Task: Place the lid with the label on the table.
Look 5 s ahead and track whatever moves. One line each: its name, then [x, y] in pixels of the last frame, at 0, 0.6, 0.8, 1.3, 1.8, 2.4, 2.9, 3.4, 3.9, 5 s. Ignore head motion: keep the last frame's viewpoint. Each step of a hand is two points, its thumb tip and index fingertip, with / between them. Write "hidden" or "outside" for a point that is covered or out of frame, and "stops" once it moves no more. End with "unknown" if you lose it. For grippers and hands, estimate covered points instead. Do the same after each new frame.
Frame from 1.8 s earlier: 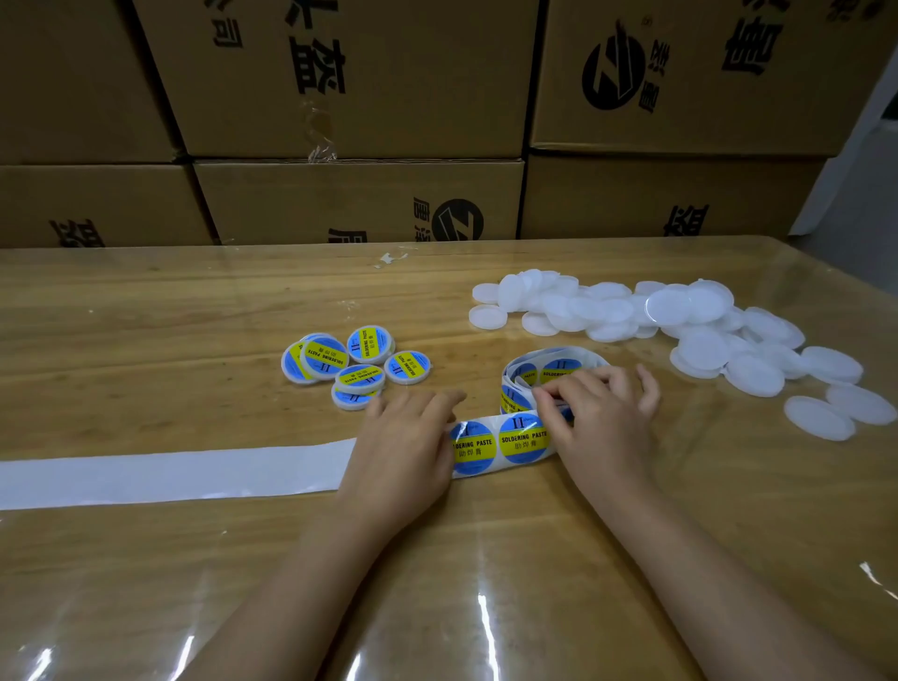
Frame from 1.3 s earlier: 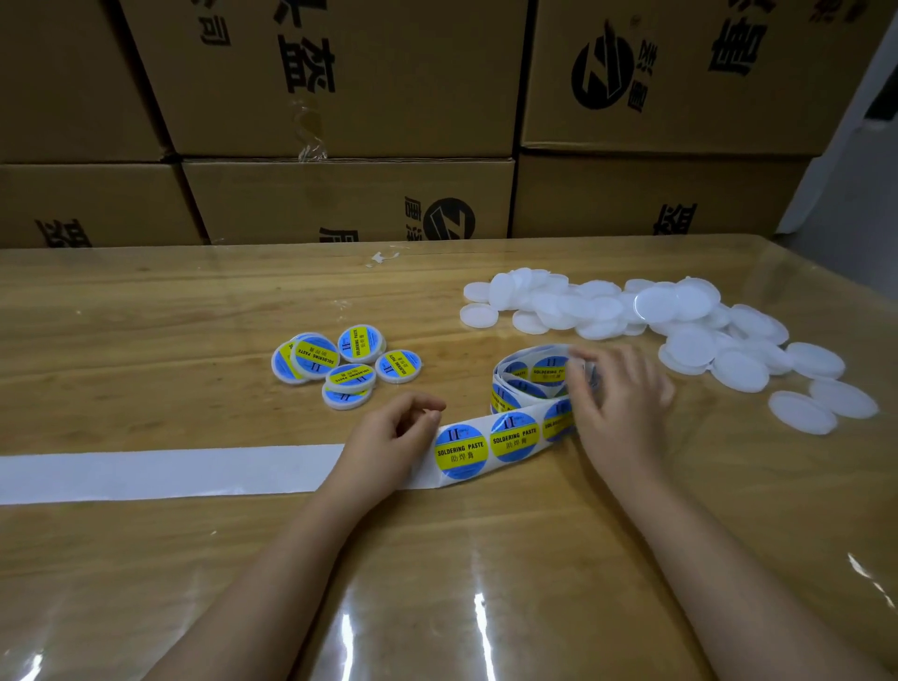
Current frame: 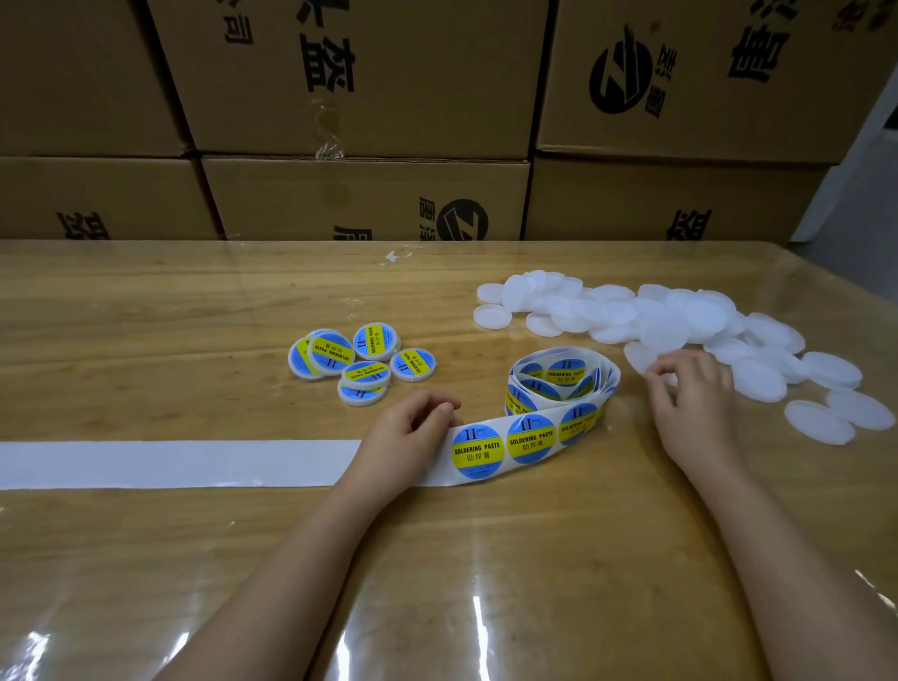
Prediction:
white round plastic lid: [648, 359] [478, 406] [481, 401] [479, 398] [466, 383] [479, 405] [473, 410] [469, 404] [452, 377] [491, 398]
round blue and yellow label: [477, 451] [477, 451] [477, 451] [477, 451] [477, 451] [470, 463] [467, 465] [493, 452] [502, 391] [503, 400]
left hand: [448, 403]/[464, 407] [470, 415]/[480, 406] [463, 404]/[472, 419] [471, 417]/[472, 411] [454, 404]/[456, 398] [468, 413]/[463, 418] [468, 419]/[459, 428] [451, 419]/[456, 417] [433, 384]/[442, 369] [474, 416]/[480, 390]
right hand: [654, 378]/[651, 379] [507, 406]/[495, 403] [500, 408]/[506, 383] [492, 416]/[504, 376] [506, 425]/[488, 402] [491, 433]/[464, 418] [489, 439]/[466, 434] [491, 441]/[487, 442] [534, 399]/[531, 397] [524, 396]/[524, 389]

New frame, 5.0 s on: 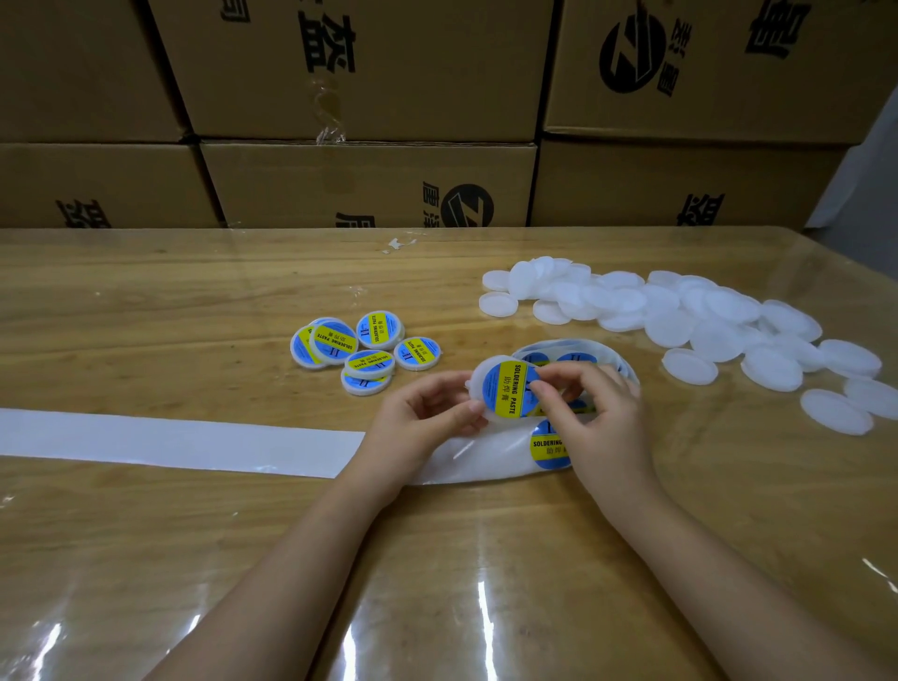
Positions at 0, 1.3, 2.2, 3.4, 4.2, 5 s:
white round plastic lid: [498, 388] [506, 395] [488, 373] [482, 384] [483, 392] [493, 410]
round blue and yellow label: [511, 389] [512, 397] [488, 373] [482, 384] [483, 392] [493, 410]
left hand: [480, 406]/[486, 379] [490, 413]/[496, 384] [465, 383]/[483, 387] [450, 380]/[471, 390] [460, 388]/[473, 396] [467, 400]/[491, 407]
right hand: [532, 385]/[532, 378] [522, 388]/[539, 377] [525, 394]/[497, 387] [542, 381]/[513, 364] [539, 387]/[511, 372] [514, 392]/[491, 363]

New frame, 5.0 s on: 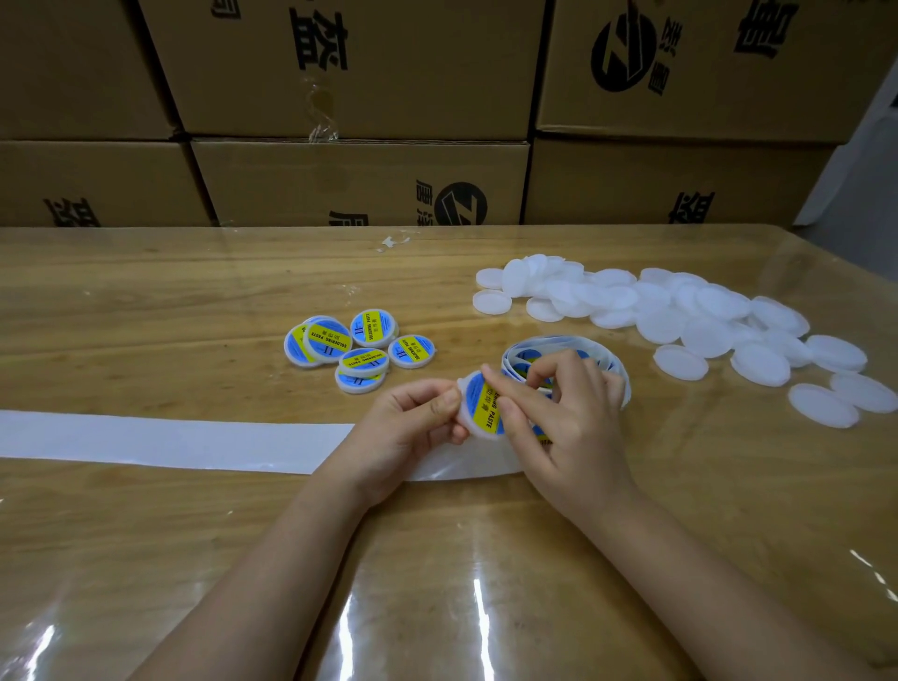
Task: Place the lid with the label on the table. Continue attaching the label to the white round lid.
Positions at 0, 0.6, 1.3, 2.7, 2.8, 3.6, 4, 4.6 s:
white round plastic lid: [487, 406] [487, 400] [486, 392] [359, 356] [366, 355] stops
white round plastic lid: [679, 362] [679, 362] [679, 362] [679, 362] [679, 362] [677, 357] [663, 358] [501, 379]
round blue and yellow label: [487, 406] [487, 400] [486, 392] [359, 355] [366, 354] stops
left hand: [461, 396]/[485, 404] [462, 386]/[471, 398] [474, 404]/[484, 374] [367, 386]/[357, 351] [379, 385]/[366, 351] [437, 383]/[438, 370] [486, 426]/[501, 405] [478, 396]/[483, 358]
right hand: [507, 388]/[484, 360] [496, 396]/[505, 347] [503, 395]/[495, 357] [641, 360]/[626, 359] [637, 361]/[624, 361] [646, 377]/[645, 362] [656, 361]/[637, 351] [523, 384]/[546, 389]

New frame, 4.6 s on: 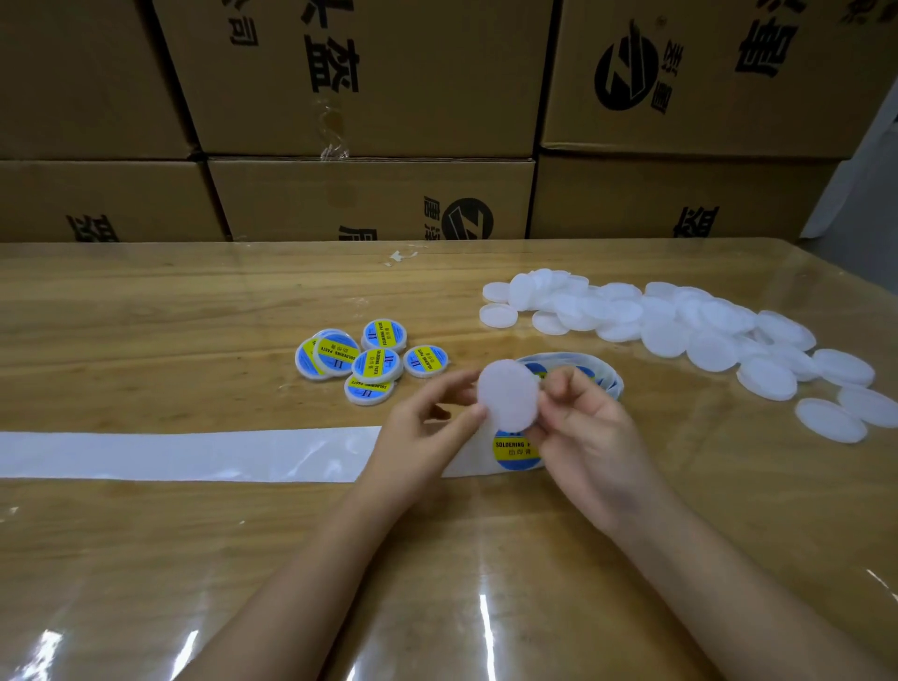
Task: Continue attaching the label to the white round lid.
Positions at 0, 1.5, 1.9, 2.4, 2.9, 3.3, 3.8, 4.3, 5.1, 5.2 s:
white round plastic lid: [508, 395] [503, 415] [496, 405] [468, 401] [476, 390] [482, 405] [490, 420] [478, 414] [457, 372] [469, 376]
round blue and yellow label: [516, 448] [516, 448] [516, 448] [516, 448] [516, 448] [516, 448] [494, 474] [497, 471] [517, 397] [519, 397]
left hand: [485, 409]/[490, 371] [487, 417]/[487, 412] [481, 413]/[488, 418] [459, 408]/[440, 426] [458, 401]/[437, 421] [472, 409]/[458, 418] [478, 424]/[464, 429] [463, 419]/[463, 423] [446, 392]/[436, 367] [453, 392]/[450, 376]
right hand: [529, 398]/[552, 402] [564, 403]/[548, 399] [560, 406]/[571, 410] [573, 388]/[600, 410] [533, 424]/[529, 422] [505, 441]/[496, 432] [495, 451]/[470, 438] [493, 446]/[489, 452] [547, 391]/[547, 386] [550, 390]/[549, 385]

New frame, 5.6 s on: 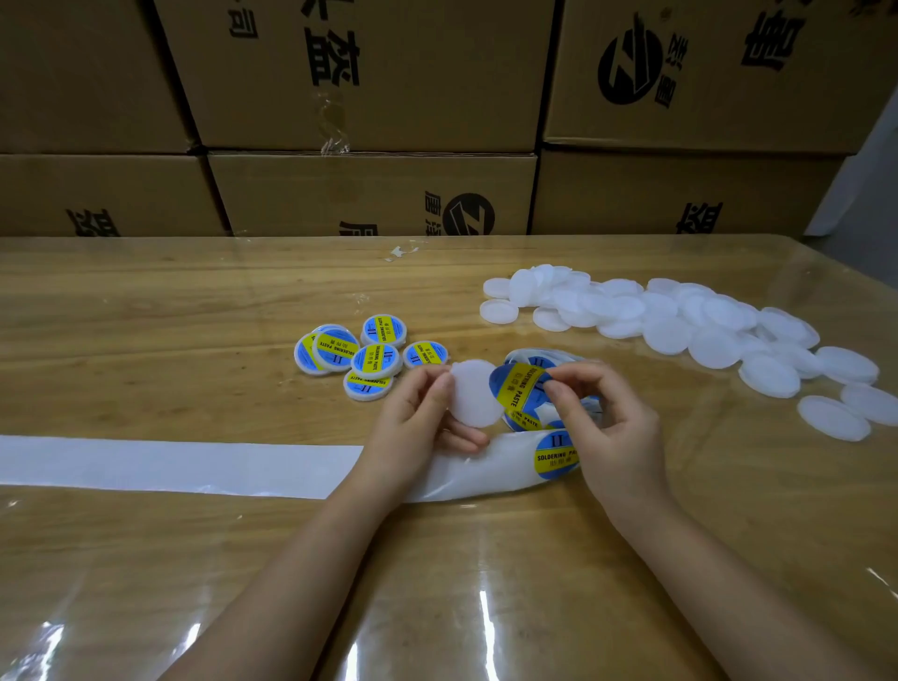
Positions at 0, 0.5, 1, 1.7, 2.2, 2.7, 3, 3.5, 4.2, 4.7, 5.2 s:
white round plastic lid: [476, 393] [495, 396] [499, 398] [502, 400] [503, 402] [506, 404] [495, 395] [486, 382] [507, 412] [500, 392] [492, 403]
round blue and yellow label: [518, 386] [510, 395] [511, 397] [508, 403] [510, 403] [511, 406] [502, 394] [491, 382] [517, 411] [507, 388] [500, 403]
left hand: [449, 376]/[465, 384] [476, 411]/[484, 377] [485, 418]/[500, 402] [488, 418]/[501, 403] [488, 420]/[501, 403] [493, 423]/[502, 413] [475, 405]/[486, 408] [459, 392]/[479, 398] [484, 407]/[496, 416] [464, 392]/[485, 404] [459, 391]/[489, 402]
right hand: [549, 387]/[547, 380] [534, 390]/[535, 383] [535, 388]/[535, 381] [528, 396]/[531, 389] [527, 398]/[528, 391] [522, 400]/[540, 389] [548, 381]/[541, 379] [536, 390]/[518, 391] [539, 384]/[514, 369] [506, 410]/[479, 392] [539, 389]/[515, 381]

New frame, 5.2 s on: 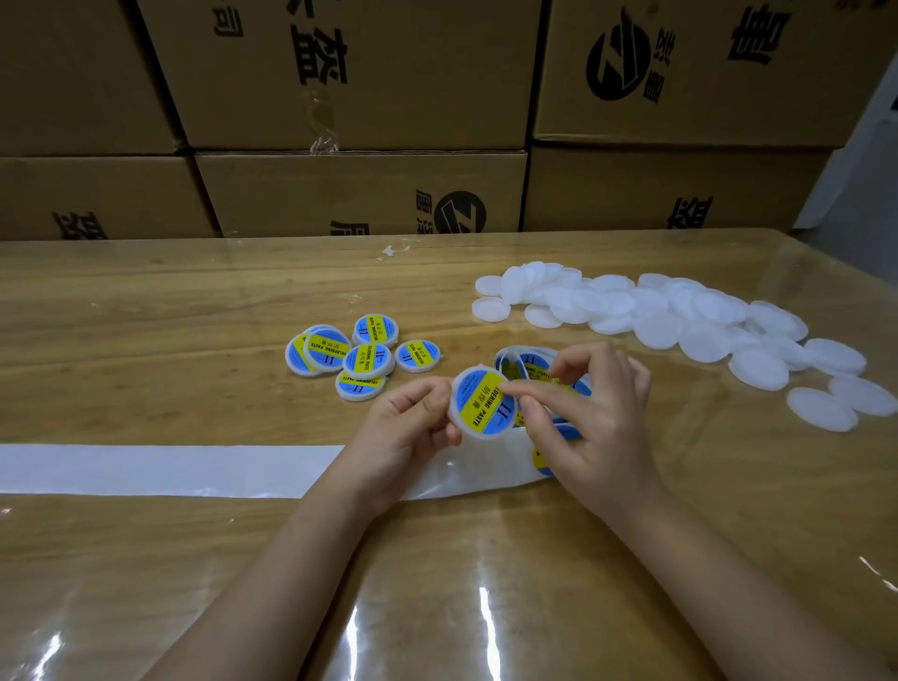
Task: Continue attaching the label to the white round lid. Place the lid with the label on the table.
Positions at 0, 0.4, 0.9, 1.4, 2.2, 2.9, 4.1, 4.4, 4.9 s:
white round plastic lid: [483, 402] [489, 414] [467, 384] [491, 412] [463, 386] [470, 396] [389, 379] [381, 372] [369, 367]
round blue and yellow label: [484, 402] [490, 414] [467, 382] [491, 412] [464, 386] [472, 395] [389, 379] [381, 371] [369, 367]
left hand: [449, 390]/[479, 401] [463, 391]/[480, 418] [435, 378]/[461, 386] [468, 394]/[489, 413] [433, 376]/[457, 388] [441, 384]/[456, 408] [382, 383]/[372, 376] [428, 415]/[415, 381] [416, 404]/[412, 389]
right hand: [528, 386]/[505, 379] [525, 389]/[499, 374] [500, 409]/[474, 400] [515, 390]/[489, 373] [518, 392]/[497, 384] [523, 388]/[501, 377] [611, 350]/[596, 337] [658, 358]/[652, 347] [662, 379]/[677, 344]

